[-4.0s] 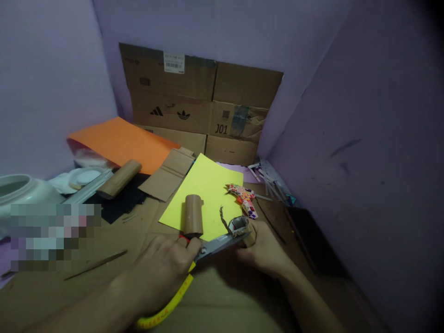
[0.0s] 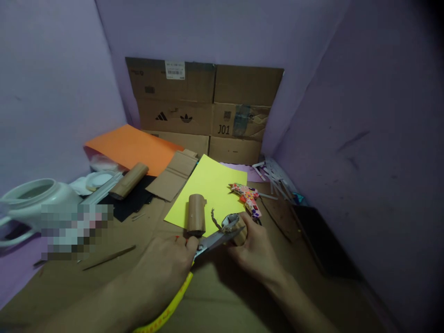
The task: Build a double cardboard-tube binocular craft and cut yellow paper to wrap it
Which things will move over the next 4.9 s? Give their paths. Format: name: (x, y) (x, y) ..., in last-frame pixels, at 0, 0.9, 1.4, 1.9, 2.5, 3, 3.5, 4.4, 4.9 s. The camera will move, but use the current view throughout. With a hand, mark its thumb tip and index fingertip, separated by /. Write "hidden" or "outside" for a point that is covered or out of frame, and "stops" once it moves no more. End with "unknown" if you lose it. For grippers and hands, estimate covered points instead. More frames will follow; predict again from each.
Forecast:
scissors with red and yellow handles: (197, 251) hidden hidden (187, 245) (188, 248) (189, 249) (187, 256) (190, 257) (193, 257)
brown cardboard tube: (236, 229) (249, 217) (238, 228) (235, 228) (232, 226) (232, 224) (232, 233) (236, 230) (238, 229)
right hand: (230, 242)/(230, 233) (234, 224)/(241, 211) (237, 226)/(229, 210) (230, 235)/(227, 217) (226, 237)/(224, 210) (226, 234)/(223, 215) (226, 249)/(225, 240) (228, 241)/(227, 233) (234, 239)/(231, 226)

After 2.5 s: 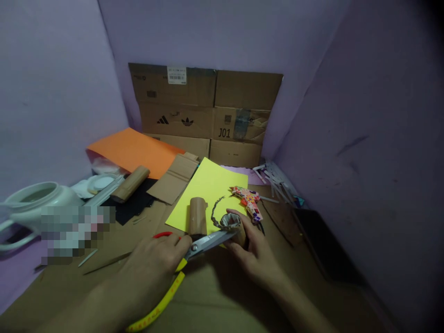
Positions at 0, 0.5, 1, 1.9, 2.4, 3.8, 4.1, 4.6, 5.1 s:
scissors with red and yellow handles: (189, 252) (190, 253) (188, 260) (192, 261) (194, 262) hidden (195, 257) (197, 264) (197, 262)
left hand: (168, 258)/(184, 258) (174, 262)/(186, 259) (172, 258)/(185, 254) (169, 265)/(186, 266) (166, 268)/(184, 267) unknown
right hand: (227, 241)/(226, 214) (228, 237)/(224, 218) (228, 253)/(227, 244) (230, 245)/(228, 236) (235, 243)/(232, 229) (237, 245)/(233, 220) (236, 247)/(231, 220) (238, 243)/(235, 219) (238, 243)/(235, 219)

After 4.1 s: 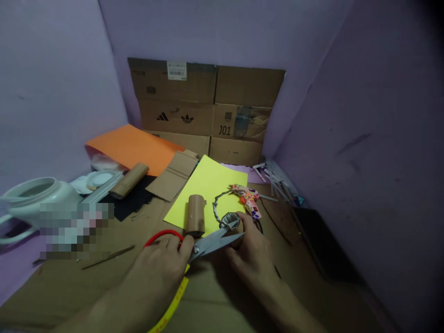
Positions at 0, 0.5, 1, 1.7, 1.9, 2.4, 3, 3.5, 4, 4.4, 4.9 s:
scissors with red and yellow handles: (192, 253) (194, 261) (194, 259) (183, 255) (184, 258) (187, 257) (169, 198) (165, 203) stops
brown cardboard tube: (232, 228) (235, 228) (233, 229) (234, 235) (233, 237) (234, 233) (241, 223) (228, 236) (219, 238) (219, 239) (215, 240)
brown cardboard tube: (196, 215) (196, 215) (196, 215) (196, 215) (196, 215) (196, 215) (196, 215) (195, 211) (195, 238) (197, 236) (190, 233)
left hand: (168, 256)/(187, 247) (165, 265)/(186, 258) (167, 265)/(185, 264) (165, 251)/(176, 254) (166, 250)/(177, 252) (163, 262)/(181, 262) (167, 204)/(165, 202) (202, 215)/(190, 195) (198, 254)/(202, 233) (197, 252)/(202, 240) (202, 251)/(200, 231)
right hand: (234, 244)/(229, 217) (235, 241)/(233, 217) (236, 240)/(233, 217) (218, 255)/(220, 231) (221, 254)/(220, 245) (220, 247)/(219, 238) (223, 233)/(230, 218) (214, 253)/(214, 225) (210, 258)/(211, 226) (209, 262)/(206, 237) (213, 262)/(210, 239)

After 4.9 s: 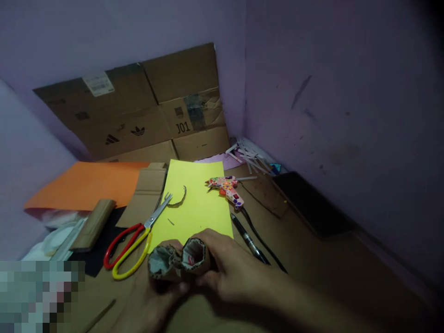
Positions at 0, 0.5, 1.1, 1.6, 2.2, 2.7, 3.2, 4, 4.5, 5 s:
brown cardboard tube: (196, 257) (200, 257) (203, 248) (202, 250) (203, 255) (203, 254) (205, 256) (207, 282) (212, 284) (211, 283)
brown cardboard tube: (165, 264) (167, 252) (174, 256) (171, 267) (173, 269) (172, 269) (173, 270) (170, 299) stops
left hand: (187, 275)/(182, 251) (186, 263)/(176, 245) (182, 273)/(184, 245) (185, 281)/(182, 261) (187, 279)/(186, 264) (187, 277)/(186, 262) (187, 279)/(185, 266) (182, 316)/(187, 282) (185, 311)/(185, 291) (184, 311)/(183, 299)
right hand: (201, 284)/(189, 260) (205, 279)/(192, 261) (199, 276)/(188, 250) (200, 280)/(191, 251) (201, 284)/(194, 258) (201, 286)/(189, 252) (206, 288)/(199, 235) (204, 314)/(196, 283) outside/(201, 257) (242, 242)/(242, 231)

